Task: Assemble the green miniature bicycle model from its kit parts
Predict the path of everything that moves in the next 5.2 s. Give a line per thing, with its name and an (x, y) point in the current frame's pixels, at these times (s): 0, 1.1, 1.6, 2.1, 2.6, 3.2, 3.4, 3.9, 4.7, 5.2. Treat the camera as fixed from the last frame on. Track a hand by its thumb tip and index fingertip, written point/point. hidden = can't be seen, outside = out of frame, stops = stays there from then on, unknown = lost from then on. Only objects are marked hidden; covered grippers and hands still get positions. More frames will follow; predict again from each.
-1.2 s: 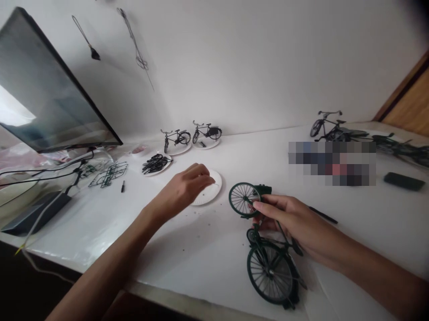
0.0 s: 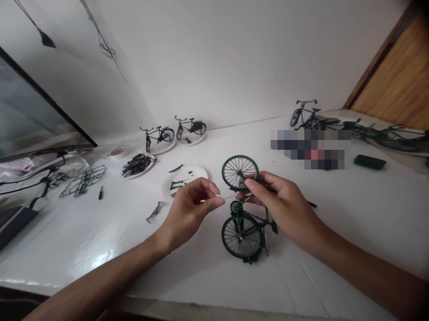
green front wheel with fork and fender: (240, 173) (235, 177) (230, 188) (228, 190) (228, 190) (227, 191) (226, 191) (228, 189) (232, 189) (228, 192)
left hand: (227, 197)/(219, 197) (225, 197)/(212, 197) (227, 202)/(214, 189) (228, 198)/(226, 198) (227, 197)/(224, 198) (227, 197)/(224, 198) (228, 197)/(224, 198) (202, 174)/(203, 182) (183, 189)/(186, 186) (202, 185)/(204, 184)
right hand: (246, 179)/(243, 185) (241, 183)/(238, 189) (236, 191)/(228, 195) (235, 192)/(226, 195) (236, 192)/(225, 194) (234, 194)/(223, 194) (235, 194)/(224, 194) (236, 192)/(230, 199) (236, 191)/(235, 199) (233, 193)/(232, 201)

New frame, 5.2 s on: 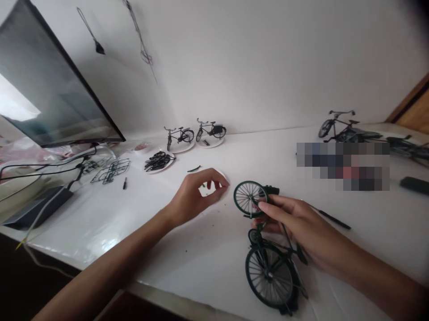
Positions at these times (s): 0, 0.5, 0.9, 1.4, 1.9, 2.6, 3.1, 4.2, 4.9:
green front wheel with fork and fender: (251, 199) (248, 201) (248, 202) (250, 203) (250, 203) (247, 204) (245, 207) (258, 226) (266, 229)
thin silver wire stay: (251, 209) (247, 211) (247, 213) (249, 213) (250, 213) (248, 215) (246, 219) hidden hidden
left hand: (225, 188)/(227, 188) (247, 201)/(250, 199) (248, 204)/(251, 204) (248, 203)/(249, 201) (247, 196)/(248, 187) (244, 193)/(241, 198) (251, 204)/(250, 206) (257, 236)/(255, 209) (254, 230)/(263, 229)
right hand: (258, 200)/(254, 209) (255, 201)/(245, 206) (255, 203)/(247, 206) (253, 205)/(251, 212) (256, 204)/(252, 215) (254, 208)/(247, 212) (251, 211)/(243, 215) (293, 236)/(266, 223) (293, 248)/(279, 222)

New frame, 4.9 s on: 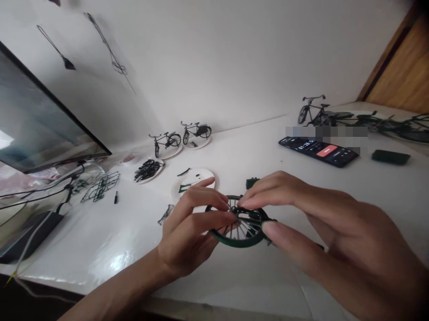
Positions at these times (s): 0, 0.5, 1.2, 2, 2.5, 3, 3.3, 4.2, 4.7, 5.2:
green front wheel with fork and fender: (238, 222) (263, 242) (258, 248) (249, 228) (228, 206) (242, 224) (242, 205) (238, 214) stops
left hand: (231, 224)/(235, 222) (251, 246)/(251, 245) (241, 249)/(254, 245) (233, 234)/(247, 227) (216, 215)/(224, 212) (228, 234)/(227, 240) (223, 213)/(223, 181) (237, 225)/(244, 187) (238, 225)/(243, 184) (236, 225)/(240, 184)
right hand: (262, 235)/(247, 214) (270, 226)/(266, 225) (265, 230)/(276, 232) (268, 206)/(264, 203) (248, 250)/(241, 265) (248, 209)/(233, 211) (254, 200)/(241, 193) (244, 219)/(237, 204) (245, 223)/(239, 203) (244, 220)/(233, 199)

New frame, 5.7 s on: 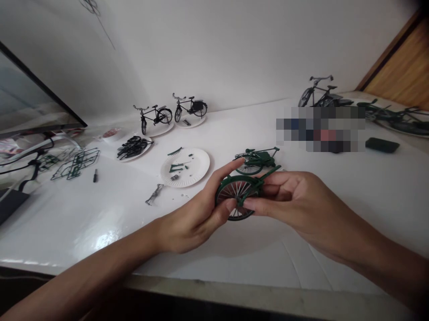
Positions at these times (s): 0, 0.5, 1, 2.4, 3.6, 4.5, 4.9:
green front wheel with fork and fender: (237, 197) (237, 197) (238, 200) (237, 205) (244, 182) (238, 192) (237, 193)
left hand: (236, 202)/(243, 159) (238, 204)/(244, 163) (237, 207)/(246, 165) (182, 152)/(184, 154) (216, 173)/(220, 170) (225, 177)/(219, 171) (223, 178)/(218, 174)
right hand: (244, 201)/(233, 184) (245, 202)/(232, 181) (243, 200)/(236, 192) (239, 202)/(234, 195) (245, 180)/(237, 177) (238, 191)/(229, 185) (237, 194)/(227, 186)

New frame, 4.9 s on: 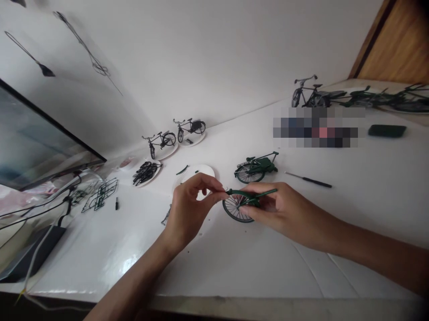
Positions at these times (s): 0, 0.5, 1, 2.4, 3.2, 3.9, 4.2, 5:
green front wheel with fork and fender: (241, 205) (243, 203) (242, 204) (243, 211) (249, 225) (245, 212) (245, 204) (246, 205)
left hand: (225, 192)/(220, 189) (227, 192)/(220, 189) (225, 192)/(222, 189) (237, 202)/(231, 196) (232, 218)/(246, 221) (224, 204)/(234, 197) (236, 210)/(236, 198) (238, 218)/(239, 201)
right hand: (241, 205)/(231, 199) (242, 203)/(232, 195) (241, 205)/(233, 196) (244, 216)/(243, 221) (249, 231)/(240, 224) (247, 216)/(236, 209) (245, 214)/(234, 202) (246, 211)/(240, 201)

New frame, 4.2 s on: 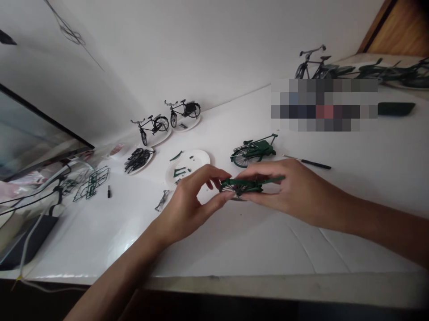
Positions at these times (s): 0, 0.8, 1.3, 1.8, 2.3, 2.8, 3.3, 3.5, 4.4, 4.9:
green front wheel with fork and fender: (241, 187) (243, 188) (239, 184) (243, 184) (231, 183) (217, 161) (218, 161) (218, 162) (214, 167) (213, 170)
left hand: (232, 194)/(231, 182) (233, 202)/(234, 184) (182, 164)/(187, 163) (189, 162)/(193, 161) (191, 157)/(193, 159) (212, 160)/(204, 156) (213, 162)/(205, 157) (214, 163)/(205, 159) (216, 166)/(211, 157) (214, 169)/(213, 161)
right hand: (241, 197)/(230, 186) (242, 194)/(236, 184) (239, 182)/(242, 174) (244, 179)/(245, 174) (229, 179)/(232, 170) (215, 160)/(220, 155) (215, 161)/(220, 156) (215, 163)/(219, 158) (216, 162)/(222, 155) (216, 163)/(217, 161)

